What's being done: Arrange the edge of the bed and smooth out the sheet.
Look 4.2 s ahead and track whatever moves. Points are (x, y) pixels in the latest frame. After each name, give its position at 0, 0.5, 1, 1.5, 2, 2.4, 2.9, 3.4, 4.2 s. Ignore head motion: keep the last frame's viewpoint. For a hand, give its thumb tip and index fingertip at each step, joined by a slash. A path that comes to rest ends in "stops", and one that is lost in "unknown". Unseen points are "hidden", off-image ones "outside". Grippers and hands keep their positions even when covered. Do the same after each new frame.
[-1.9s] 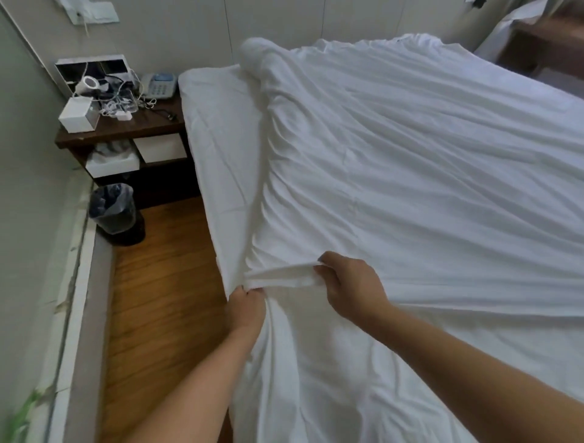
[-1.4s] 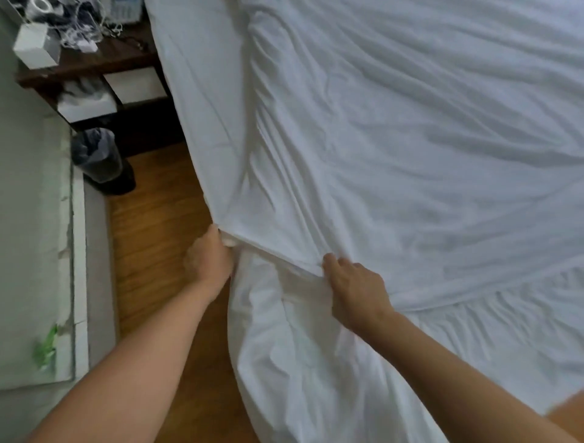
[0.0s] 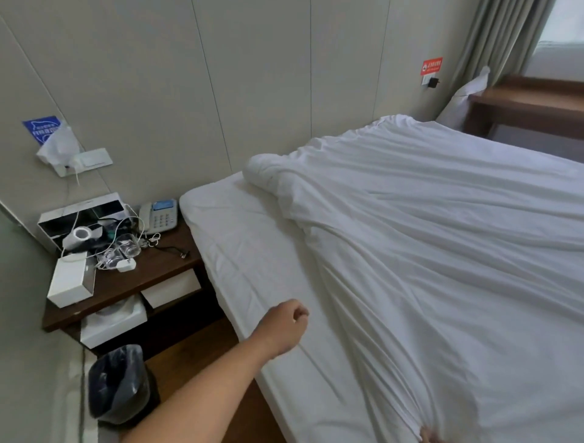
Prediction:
white duvet cover: hidden (388, 192) (338, 177) (305, 166) (287, 176) (295, 174) (279, 175) (261, 158) (243, 165)
left hand: (304, 315)/(306, 315) (297, 209)/(300, 206) (244, 218)/(247, 214) (243, 184)/(257, 177) (205, 207)/(216, 202) (211, 212)/(216, 201) (218, 193)/(211, 191) (215, 183)/(216, 178) (208, 183)/(209, 181)

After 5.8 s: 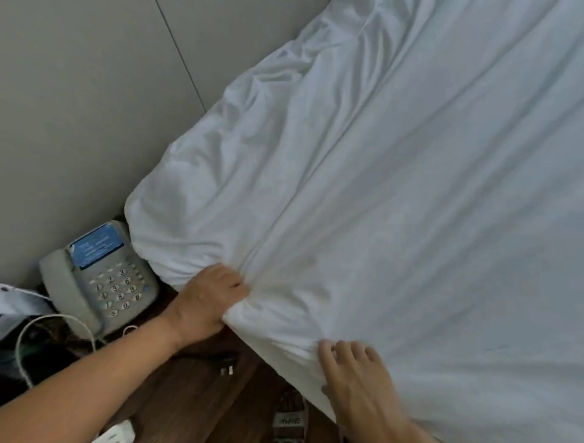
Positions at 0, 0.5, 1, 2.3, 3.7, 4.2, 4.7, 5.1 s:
white duvet cover: (411, 201) (355, 192) (323, 152) (234, 132) (450, 244) (543, 265) outside outside
left hand: (221, 312)/(241, 300) (156, 272)/(174, 272) (182, 218)/(172, 220) (148, 217)/(123, 234) (247, 366)/(264, 366) (339, 438)/(381, 419) outside outside

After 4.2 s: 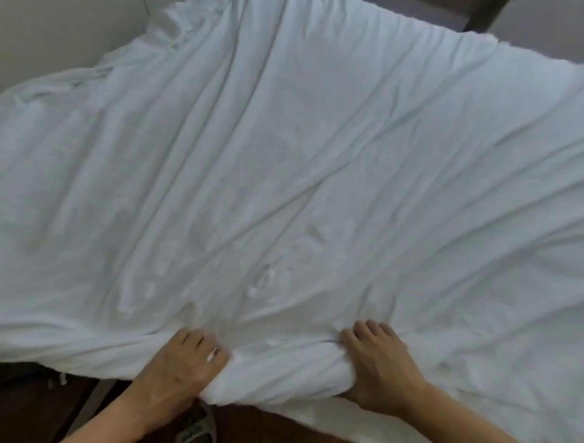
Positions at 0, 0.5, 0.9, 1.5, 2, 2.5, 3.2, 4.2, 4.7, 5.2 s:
white duvet cover: (301, 192) (348, 225) (385, 242) (480, 279) (568, 284) (549, 318) outside outside outside outside
left hand: (177, 386)/(215, 354) outside/(282, 431) outside outside outside outside outside outside outside outside
right hand: (330, 387)/(349, 350) outside outside outside outside outside outside outside outside outside

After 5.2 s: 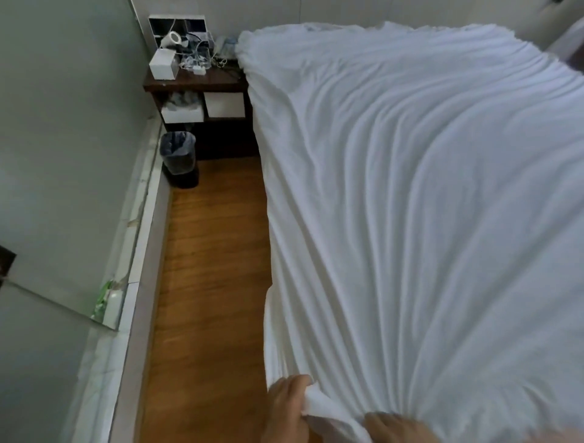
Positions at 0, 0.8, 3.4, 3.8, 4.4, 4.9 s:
white duvet cover: (424, 201) (428, 243) hidden (462, 201) (482, 197) (475, 210)
white inner quilt: hidden hidden hidden (371, 429) (506, 390) (561, 359)
left hand: (297, 419)/(310, 388) (274, 399)/(288, 382) unknown
right hand: (393, 410)/(401, 405) outside unknown

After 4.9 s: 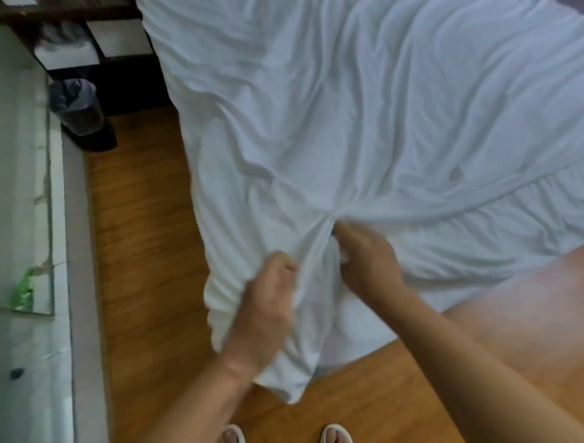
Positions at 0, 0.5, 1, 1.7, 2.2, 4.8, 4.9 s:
white duvet cover: (365, 110) (382, 101) (369, 79) (361, 59) (340, 94) (337, 136) (347, 125)
white inner quilt: (447, 242) (487, 218) (410, 162) (403, 190) (407, 247) (430, 267) (430, 267)
left hand: (290, 269)/(297, 280) (279, 216)/(276, 222) (260, 198)/(259, 163) (252, 128)/(262, 123) (253, 313)/(238, 272) (254, 381)/(243, 354) (285, 349)/(255, 301)
right hand: (343, 254)/(332, 236) (359, 260)/(364, 266) (342, 201)/(354, 192) (354, 218)/(351, 214) (363, 267)/(370, 262) (292, 369)/(257, 333) (341, 341)/(333, 284)

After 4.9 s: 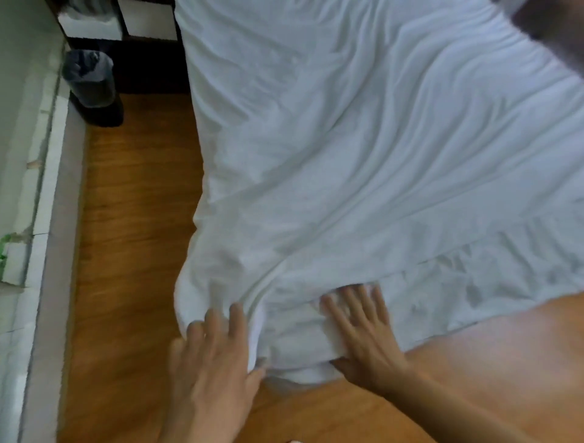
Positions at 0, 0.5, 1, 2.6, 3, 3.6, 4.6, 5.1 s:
white duvet cover: (365, 146) (445, 153) (532, 123) outside outside outside outside outside
white inner quilt: (438, 297) (438, 297) (438, 297) outside hidden hidden hidden outside
left hand: (269, 358)/(246, 304) (441, 331)/(426, 314) (496, 248)/(476, 234) outside outside outside outside outside
right hand: (324, 358)/(324, 299) (420, 289)/(418, 274) (528, 212)/(521, 217) outside unknown

